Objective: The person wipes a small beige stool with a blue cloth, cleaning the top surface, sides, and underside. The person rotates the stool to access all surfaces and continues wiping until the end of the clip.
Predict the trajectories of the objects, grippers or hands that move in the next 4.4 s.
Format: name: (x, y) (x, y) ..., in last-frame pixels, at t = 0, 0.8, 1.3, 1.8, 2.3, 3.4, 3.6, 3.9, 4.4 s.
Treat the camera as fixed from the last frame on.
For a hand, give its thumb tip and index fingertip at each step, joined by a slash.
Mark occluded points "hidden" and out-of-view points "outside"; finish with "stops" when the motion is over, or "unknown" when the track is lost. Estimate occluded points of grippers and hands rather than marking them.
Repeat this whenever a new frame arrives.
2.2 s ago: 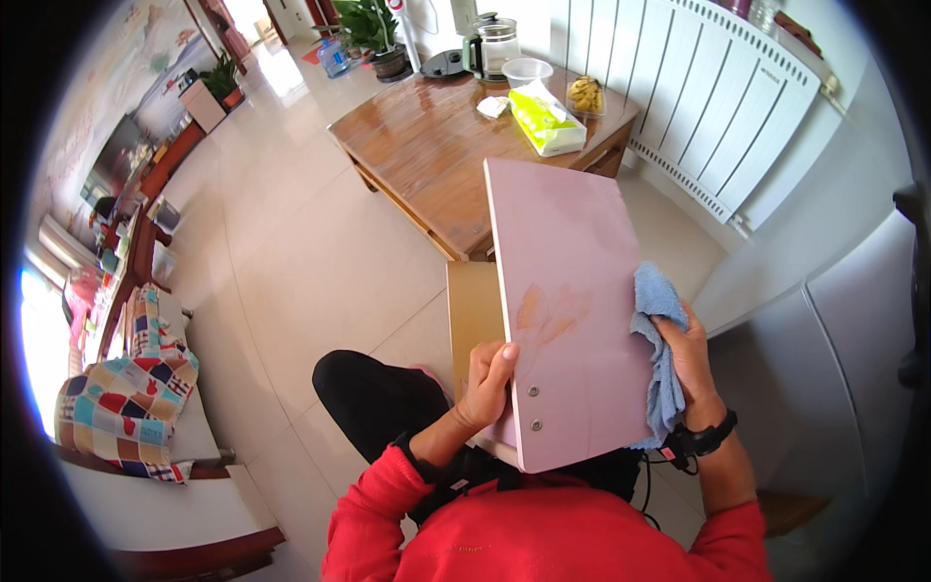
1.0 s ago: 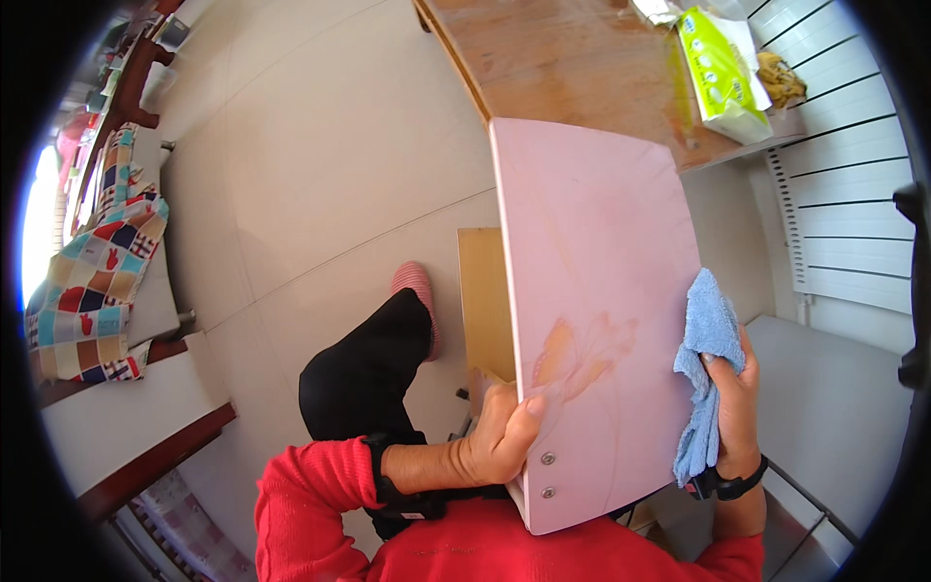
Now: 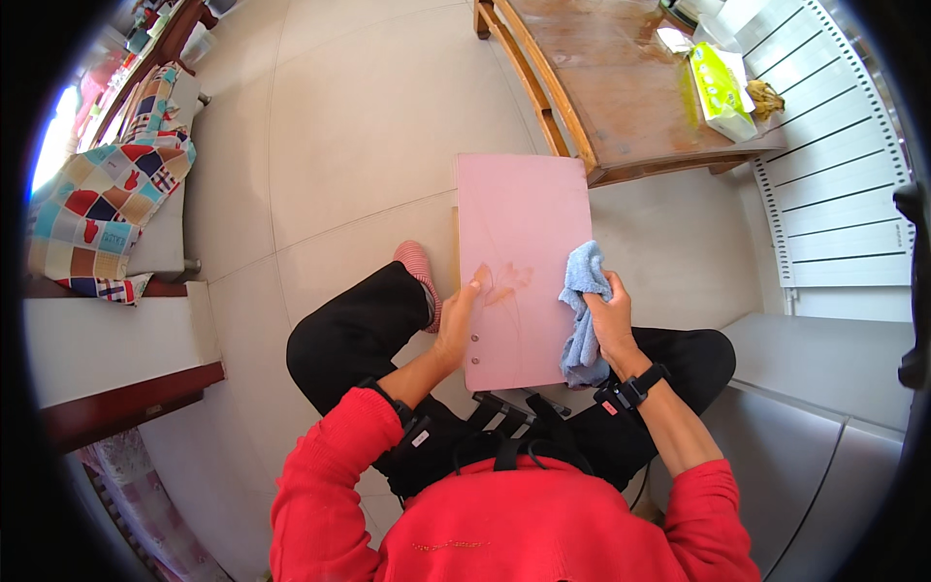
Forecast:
blue cloth: (585, 310) (540, 295) (544, 180) (540, 283) (497, 213) (487, 264) (475, 211) (475, 204) (535, 303)
left hand: (474, 286)/(490, 278) (529, 404)/(551, 379) (534, 412)/(553, 387) (533, 406)/(561, 383) (542, 406)/(572, 375) (547, 407)/(565, 379) (548, 409)/(565, 378) (546, 410)/(571, 375) (539, 404)/(567, 369)
right hand: (582, 285)/(586, 275) (548, 333)/(533, 301) (540, 214)/(534, 175) (542, 328)/(528, 286) (500, 250)/(483, 210) (501, 301)/(471, 269) (485, 245)/(462, 211) (477, 242)/(460, 207) (542, 343)/(522, 309)

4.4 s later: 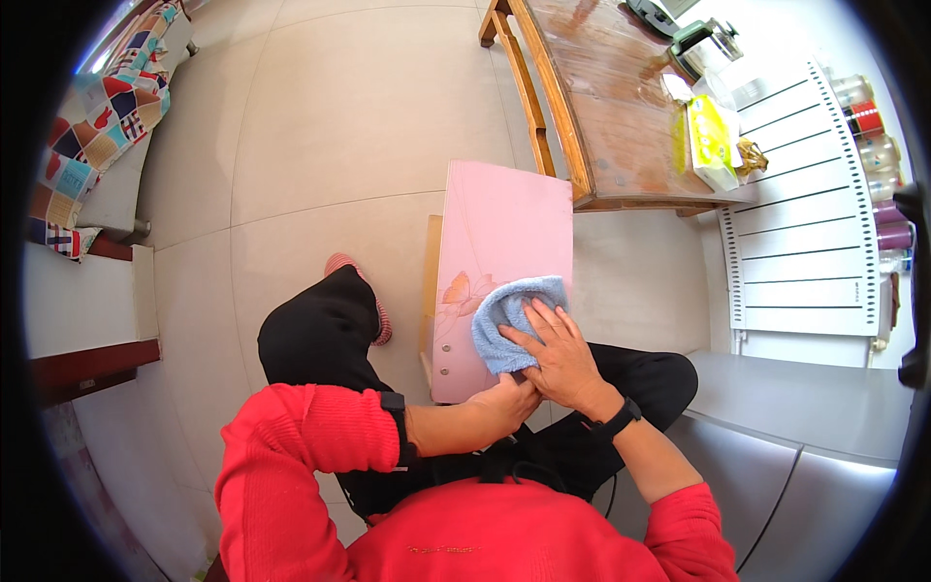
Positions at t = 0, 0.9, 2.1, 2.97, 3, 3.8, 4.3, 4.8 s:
blue cloth: (516, 320) (538, 216) (511, 340) (505, 368) (512, 364) (530, 322) (523, 314) (526, 289)
left hand: (504, 422)/(535, 389) (457, 294)/(478, 230) (454, 284)/(483, 229) (461, 264)/(485, 234) (460, 264)/(485, 234) (456, 268)/(484, 233) (458, 269)/(487, 232) (458, 276)/(486, 231)
right hand: (518, 361)/(503, 324) (529, 251)/(525, 214) (512, 383)/(499, 346) (511, 408)/(485, 381) (524, 397)/(501, 369) (509, 368)/(519, 328) (521, 352)/(517, 320) (516, 334)/(516, 297)

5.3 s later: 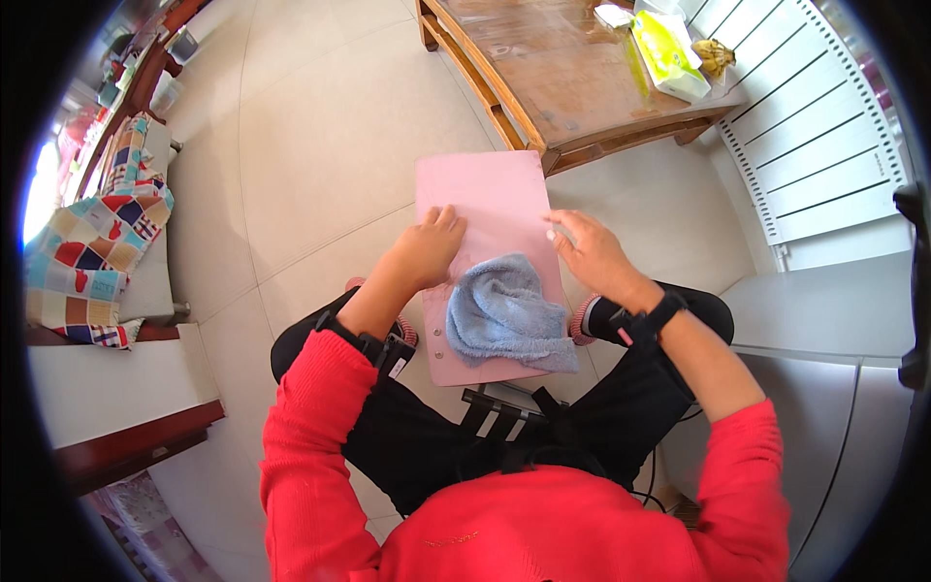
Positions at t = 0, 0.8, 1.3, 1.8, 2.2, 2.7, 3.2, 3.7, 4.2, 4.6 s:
blue cloth: (503, 313) (463, 329) (430, 251) (427, 181) (426, 281) (429, 324) (428, 195) (434, 245) (433, 340) (431, 243)
left hand: (444, 265)/(459, 224) (506, 388)/(514, 351) (455, 288)/(463, 248) (453, 210)/(455, 178) (452, 331)/(467, 292) (455, 369)/(470, 332) (455, 221)/(463, 189) (461, 294)/(475, 255) (463, 389)/(479, 350) (452, 280)/(467, 244)
right hand: (549, 242)/(543, 219) (529, 274)/(513, 251) (527, 321)/(517, 291) (527, 319)/(523, 306) (530, 311)/(525, 308) (530, 314)/(522, 303) (528, 317)/(522, 306) (527, 315)/(520, 311) (526, 313)/(521, 306) (527, 315)/(520, 304)

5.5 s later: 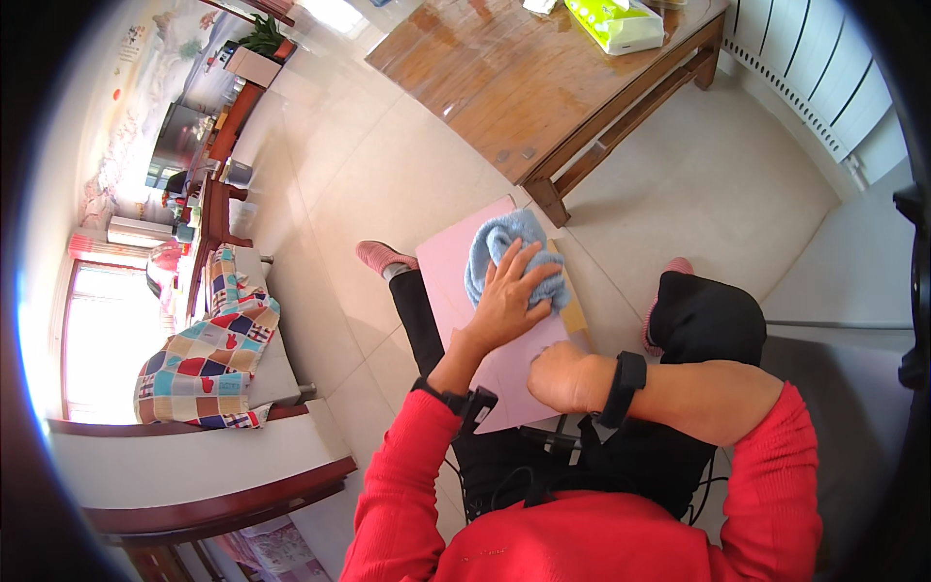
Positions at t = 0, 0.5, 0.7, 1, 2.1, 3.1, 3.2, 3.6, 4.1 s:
blue cloth: (514, 262) (515, 393) (514, 364) (499, 301) (481, 405) (439, 279) (443, 297) (487, 382) (539, 360)
left hand: (545, 305)/(555, 271) (534, 449)/(558, 416) (540, 415)/(558, 381) (534, 341)/(541, 305) (509, 448)/(518, 417) (461, 298)/(462, 271) (465, 320)/(466, 292) (511, 429)/(526, 399) (572, 404)/(588, 372)
right hand: (552, 391)/(551, 389) (557, 305)/(558, 307) (549, 320)/(550, 322) (554, 310)/(554, 305) (551, 323)/(551, 318) (553, 319)/(554, 318) (550, 315)/(552, 315) (550, 300)/(552, 301) (545, 301)/(548, 302)

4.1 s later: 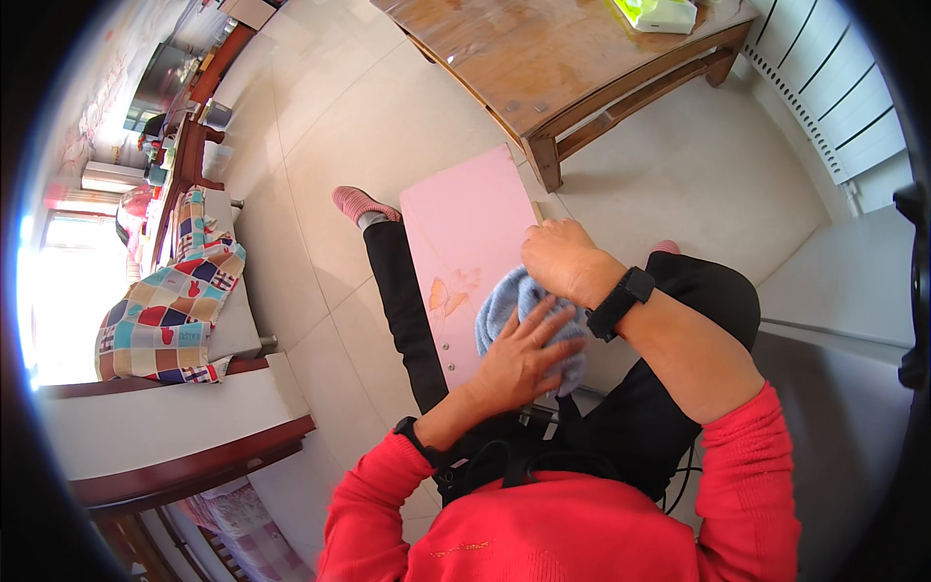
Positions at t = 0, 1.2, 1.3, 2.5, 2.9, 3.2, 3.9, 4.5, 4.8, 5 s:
blue cloth: (527, 324) (433, 218) (432, 212) (468, 243) (459, 214) (481, 297) (467, 233) (461, 301) (489, 196) (498, 187)
left hand: (557, 374)/(577, 342) (459, 239)/(461, 210) (459, 230)/(460, 201) (504, 273)/(509, 240) (499, 241)/(498, 210) (515, 341)/(524, 307) (507, 257)/(500, 209) (426, 206)/(426, 185) (508, 317)/(524, 314) (544, 355)/(561, 333)
right hand: (539, 262)/(540, 264) (543, 263)/(541, 262) (543, 262)/(540, 262) (535, 265)/(539, 263) (535, 263)/(538, 263) (534, 262)/(535, 262) (511, 270)/(490, 205) (485, 314)/(450, 293) (507, 233)/(484, 205) (509, 224)/(487, 194)

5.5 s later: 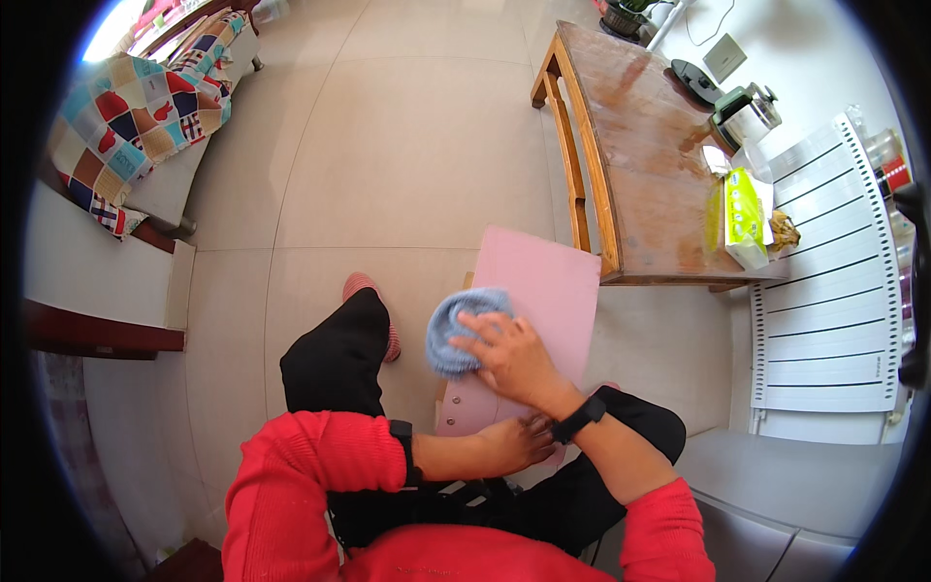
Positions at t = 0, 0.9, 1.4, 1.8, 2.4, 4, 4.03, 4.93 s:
blue cloth: (465, 329) (489, 261) (570, 282) (459, 405) (566, 345) (548, 444) (548, 443) (528, 414)
left hand: (527, 460)/(549, 444) (530, 462)/(556, 443) (554, 400)/(568, 385) (531, 295)/(538, 286) (497, 338)/(515, 320) (502, 342)/(520, 319) (501, 341)/(520, 319) (502, 354)/(519, 319)
right hand: (481, 364)/(457, 339) (492, 296)/(483, 264) (557, 316)/(565, 284) (477, 438)/(455, 420) (566, 385)/(558, 357) (553, 467)/(536, 469) (561, 466)/(543, 467) (545, 444)/(525, 428)

